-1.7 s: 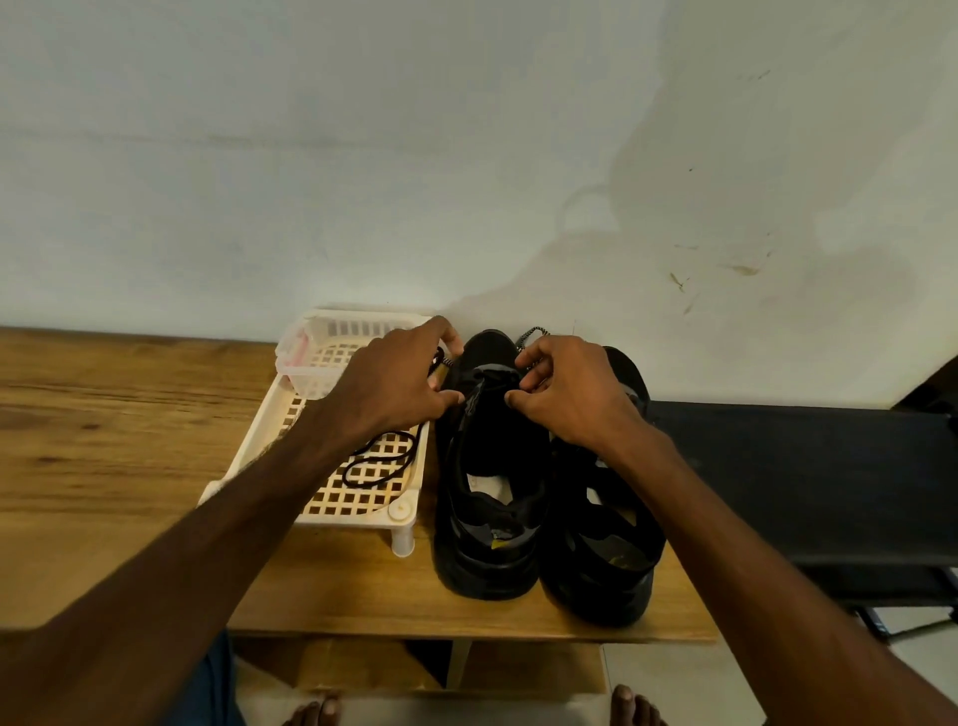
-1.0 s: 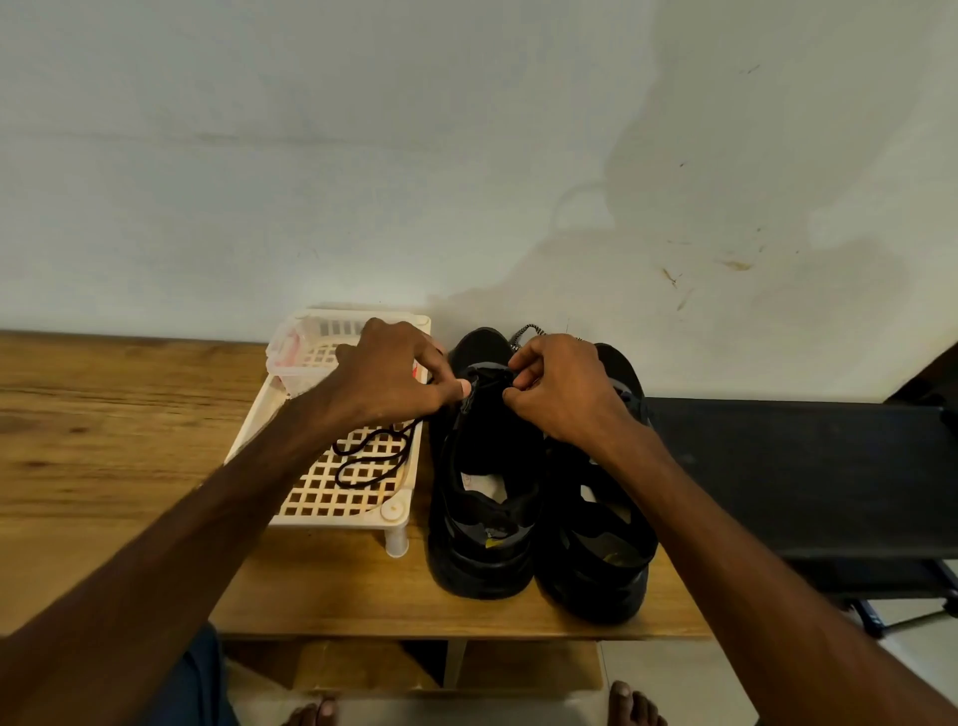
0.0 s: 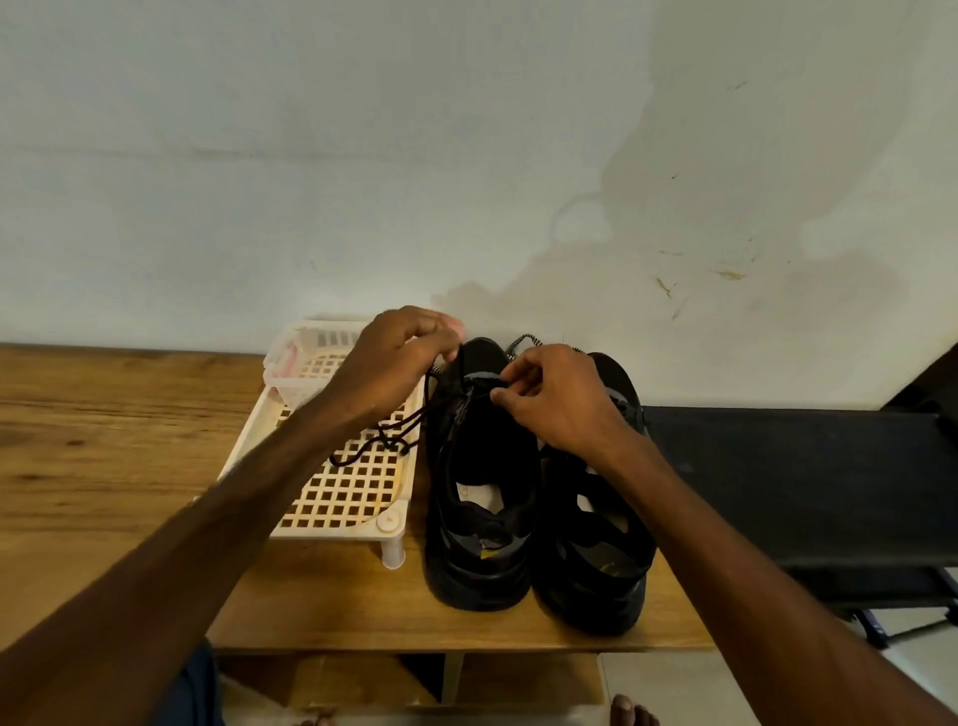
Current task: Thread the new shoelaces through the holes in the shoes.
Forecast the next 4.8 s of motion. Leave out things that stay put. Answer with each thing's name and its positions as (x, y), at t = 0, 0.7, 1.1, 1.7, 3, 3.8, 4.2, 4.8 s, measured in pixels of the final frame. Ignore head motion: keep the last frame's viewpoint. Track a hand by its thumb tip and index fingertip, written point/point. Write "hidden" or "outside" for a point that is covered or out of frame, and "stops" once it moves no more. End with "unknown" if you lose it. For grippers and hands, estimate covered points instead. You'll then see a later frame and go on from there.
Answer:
black shoelace: (443, 389) (465, 288) (489, 320) (492, 341) (513, 377) (497, 403) (504, 402) (507, 392)
left hand: (455, 330)/(462, 363) (400, 290)/(408, 281) (462, 304)/(458, 281) (436, 309)/(445, 319) (506, 377)/(516, 359) (494, 400)/(489, 396) (494, 401)/(500, 397) (491, 404)/(499, 392)
right hand: (497, 390)/(503, 379) (557, 300)/(518, 315) (539, 332)/(509, 338) (555, 368)/(560, 384) (526, 382)/(525, 382) (504, 415)/(502, 390) (516, 409)/(506, 392) (522, 387)/(513, 399)

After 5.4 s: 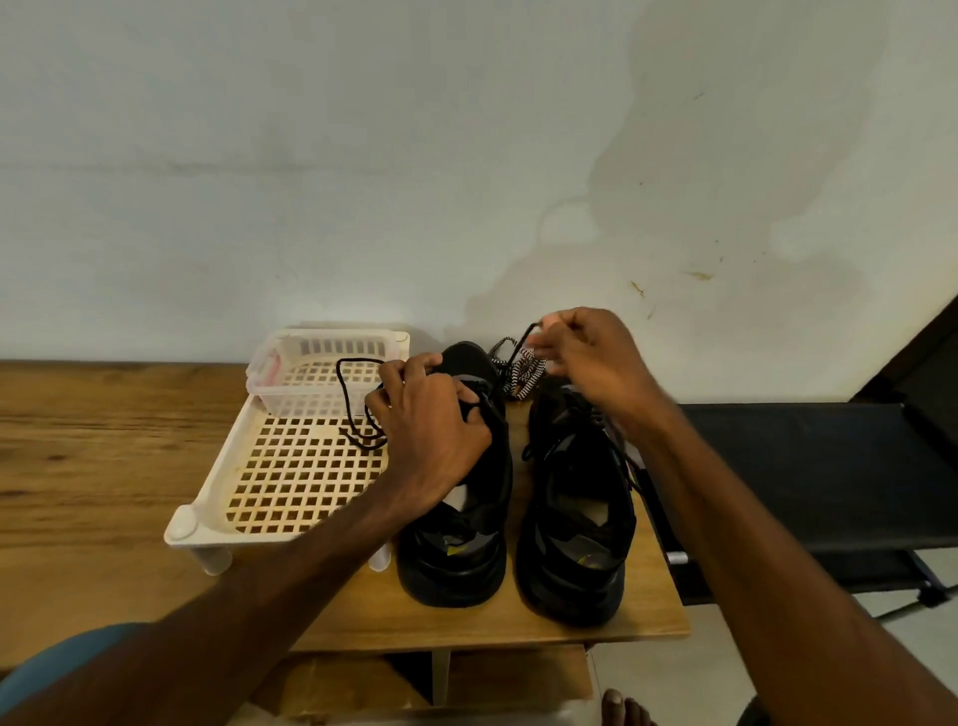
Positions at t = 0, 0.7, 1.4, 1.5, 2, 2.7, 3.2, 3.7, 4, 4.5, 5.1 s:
black shoelace: (501, 374) (434, 359) (471, 368) (476, 368) (483, 380) (490, 383) (486, 384) (471, 382) (506, 382) (475, 387) (478, 335)
left hand: (476, 411)/(476, 392) (380, 291)/(389, 289) (463, 341)/(457, 337) (468, 347)/(462, 341) (464, 380)/(464, 377) (476, 384)/(473, 373) (456, 385)/(460, 380) (398, 280)/(399, 236) (413, 323)/(412, 305) (427, 390)/(446, 373) (476, 308)/(499, 310)
right hand: (547, 320)/(532, 333) (514, 378)/(509, 389) (507, 406)/(503, 398) (503, 394)/(502, 392) (520, 359)/(515, 358) (523, 356)/(548, 379) (551, 350)/(532, 359) (577, 289)/(535, 302) (601, 242)/(568, 196) (544, 371)/(536, 357) (465, 344)/(449, 344)

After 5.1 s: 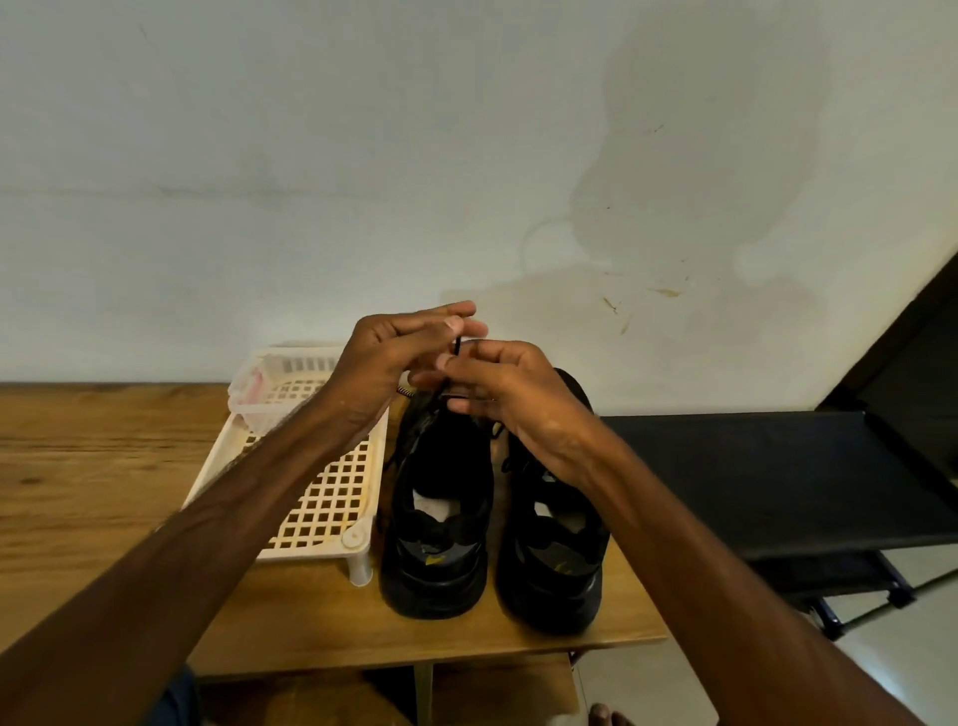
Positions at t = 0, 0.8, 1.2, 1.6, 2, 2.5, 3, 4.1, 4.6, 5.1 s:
black shoelace: (455, 353) (470, 387) (453, 384) (448, 401) (472, 399) (465, 419) (464, 424) (468, 421) (469, 417) (480, 421)
left hand: (453, 328)/(475, 330) (464, 375)/(459, 402) (408, 353)/(400, 382) (402, 367)/(395, 374) (464, 388)/(469, 381) (448, 413)/(448, 415) (450, 427)/(453, 424) (459, 426)/(457, 429) (462, 424)/(464, 424) (468, 427)/(466, 427)
right hand: (442, 362)/(427, 362) (492, 382)/(473, 403) (529, 402)/(499, 398) (501, 401)/(511, 406) (483, 390)/(485, 398) (466, 434)/(468, 420) (473, 432)/(470, 417) (475, 429)/(477, 412) (465, 419)/(476, 405) (494, 425)/(489, 425)

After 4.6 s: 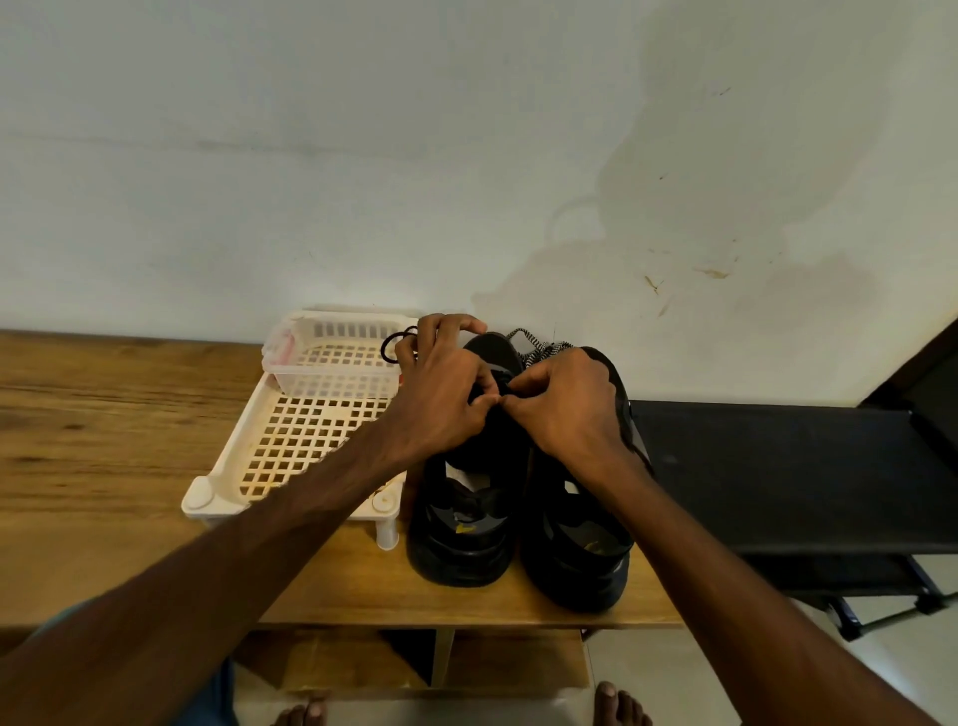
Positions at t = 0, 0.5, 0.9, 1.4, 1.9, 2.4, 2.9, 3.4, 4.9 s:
black shoelace: (501, 391) (513, 395) (518, 398) (512, 397) (510, 396) (508, 390) (521, 378) (461, 362) (544, 363)
left hand: (494, 397)/(496, 397) (500, 401)/(498, 401) (502, 402)/(501, 399) (499, 398)/(491, 403) (501, 391)/(494, 399) (498, 381)/(503, 385) (470, 384)/(480, 378) (393, 304)/(395, 306) (477, 392)/(478, 382)
right hand: (499, 392)/(509, 379) (527, 400)/(522, 399) (533, 407)/(525, 403) (527, 399)/(518, 404) (517, 391)/(512, 393) (527, 398)/(516, 403) (581, 334)/(565, 355) (535, 374)/(534, 380) (590, 317)/(575, 325)

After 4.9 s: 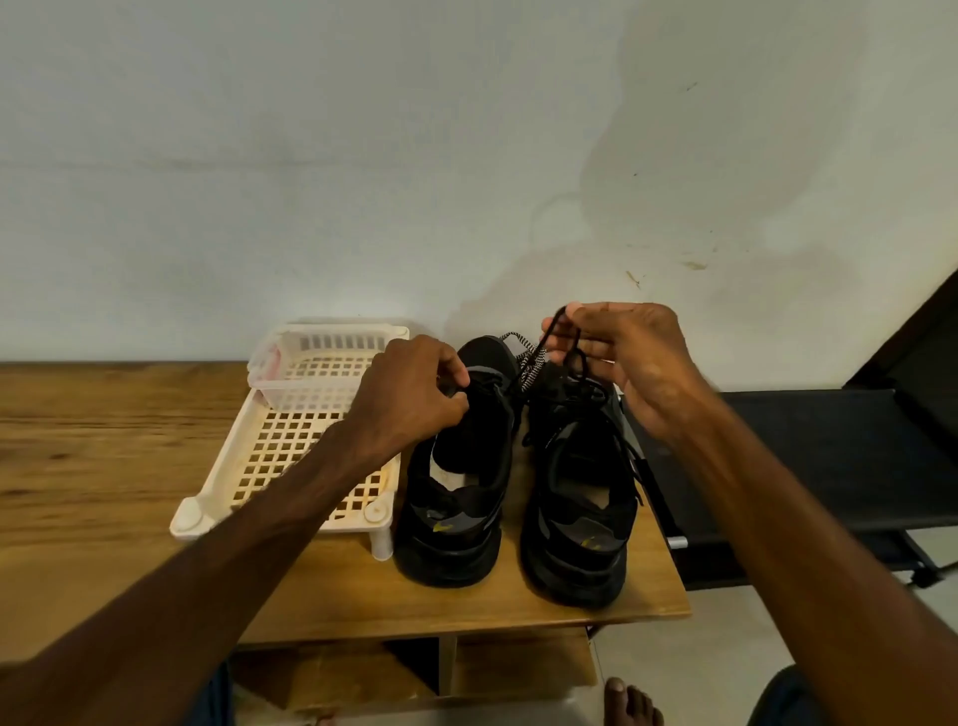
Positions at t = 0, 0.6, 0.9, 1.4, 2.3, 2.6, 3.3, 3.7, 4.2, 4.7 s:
black shoelace: (531, 362) (491, 386) (487, 382) (526, 330) (480, 373) (485, 359) (474, 374) (479, 379) (468, 395) (452, 395)
left hand: (467, 396)/(467, 385) (466, 392)/(466, 383) (463, 392)/(461, 383) (528, 343)/(542, 359) (467, 328)/(468, 335) (476, 327)/(474, 335) (481, 348)/(471, 367) (475, 413)/(457, 381) (444, 402)/(444, 390) (436, 403)/(444, 386)
right hand: (574, 314)/(560, 322) (526, 393)/(514, 383) (516, 374)/(524, 397) (546, 290)/(528, 286) (557, 351)/(576, 359) (488, 349)/(485, 364) (477, 369)/(470, 353) (491, 371)/(486, 358) (487, 399)/(477, 394) (470, 391)/(461, 391)

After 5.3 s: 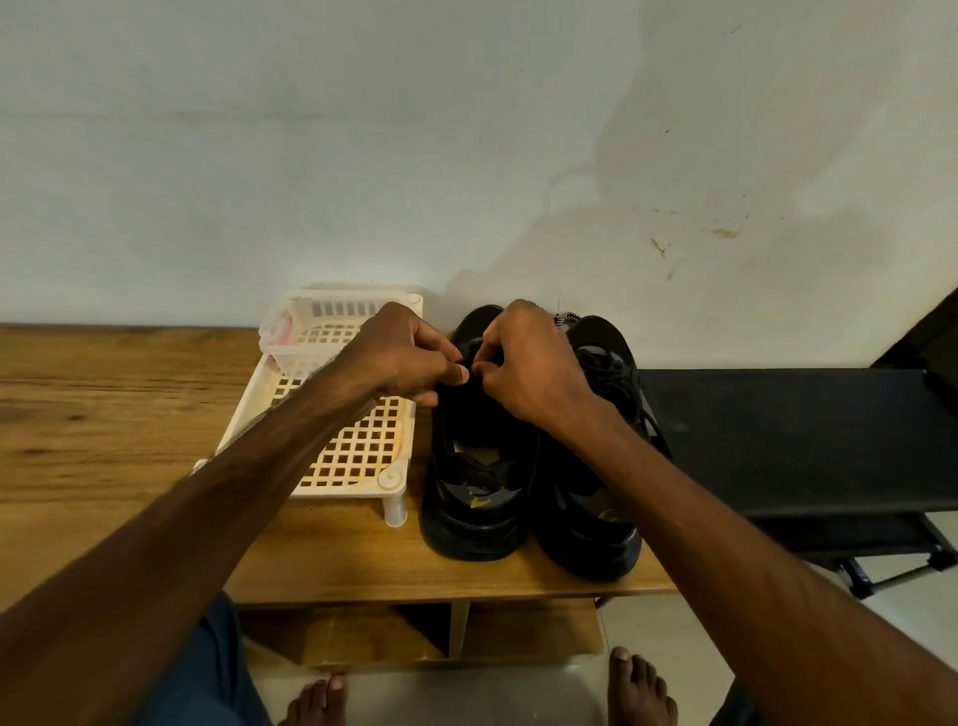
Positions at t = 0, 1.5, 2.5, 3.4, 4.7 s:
black shoelace: (470, 367) (500, 315) (486, 351) (446, 318) (502, 265)
left hand: (466, 373)/(464, 361) (447, 367)/(459, 365) (458, 357)/(464, 360) (404, 279)/(415, 309) (428, 244)/(434, 270)
right hand: (478, 366)/(478, 370) (529, 279)/(522, 295) (517, 327)/(533, 335) (516, 376)/(528, 341) (595, 265)/(581, 257)

